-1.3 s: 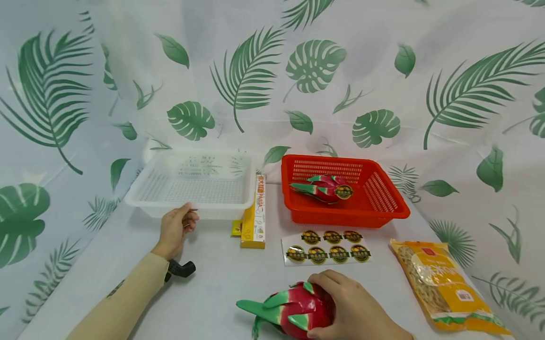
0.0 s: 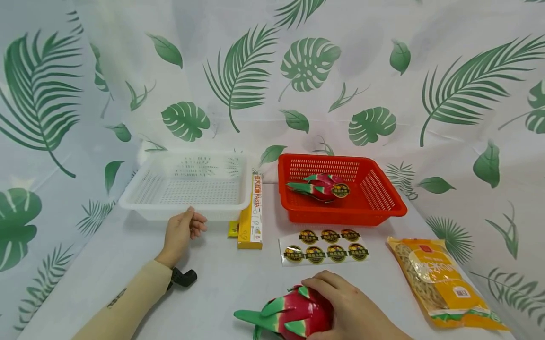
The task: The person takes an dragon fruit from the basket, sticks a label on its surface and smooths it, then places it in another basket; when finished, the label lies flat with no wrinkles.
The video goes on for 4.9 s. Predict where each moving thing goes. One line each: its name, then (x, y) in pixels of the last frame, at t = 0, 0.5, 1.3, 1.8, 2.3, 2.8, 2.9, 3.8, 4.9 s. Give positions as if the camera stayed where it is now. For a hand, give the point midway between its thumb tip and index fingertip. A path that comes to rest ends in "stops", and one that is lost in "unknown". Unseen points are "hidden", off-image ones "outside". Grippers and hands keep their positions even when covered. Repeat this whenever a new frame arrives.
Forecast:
round black and gold label: (307, 236) (307, 236) (307, 236) (307, 236) (307, 236) (307, 236) (307, 236) (311, 239) (327, 254)
left hand: (210, 214) (260, 232) (305, 239) (304, 243) (304, 241) (308, 242) (309, 243) (308, 241) (325, 241)
right hand: (308, 308) (318, 304) (325, 298) (337, 278) (336, 267) (330, 239) (329, 237) (328, 235) (343, 249)

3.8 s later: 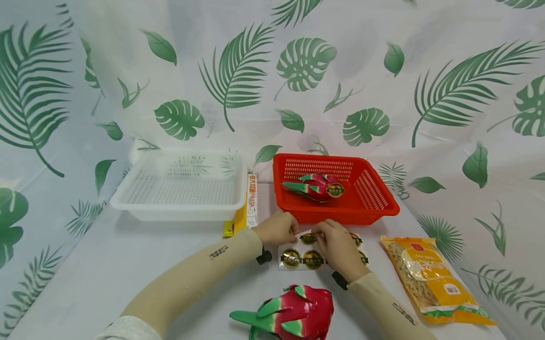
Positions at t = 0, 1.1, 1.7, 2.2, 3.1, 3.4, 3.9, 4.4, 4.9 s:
round black and gold label: (308, 238) (325, 252) (326, 260) (329, 303) (328, 313) stops
left hand: (303, 240) (321, 240) (326, 257) (325, 297) (324, 303) (323, 297) (322, 304) (323, 310) (325, 315)
right hand: (323, 234) (339, 248) (341, 261) (344, 297) (341, 308) (340, 301) (342, 305) (343, 311) (341, 316)

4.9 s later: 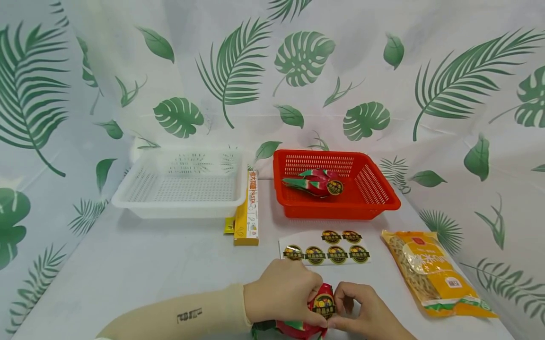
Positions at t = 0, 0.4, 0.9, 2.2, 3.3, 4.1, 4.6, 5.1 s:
red and green dragon fruit: (299, 314) (299, 313) (299, 313) (302, 310) (309, 271) (321, 195) (331, 182) (331, 179)
round black and gold label: (324, 306) (324, 306) (325, 306) (323, 308) (324, 267) (332, 190) (345, 176) (346, 172)
left hand: (326, 311) (328, 310) (322, 306) (322, 306) (323, 267) (331, 190) (344, 174) (346, 173)
right hand: (341, 311) (340, 310) (340, 309) (355, 271) (352, 206) stops

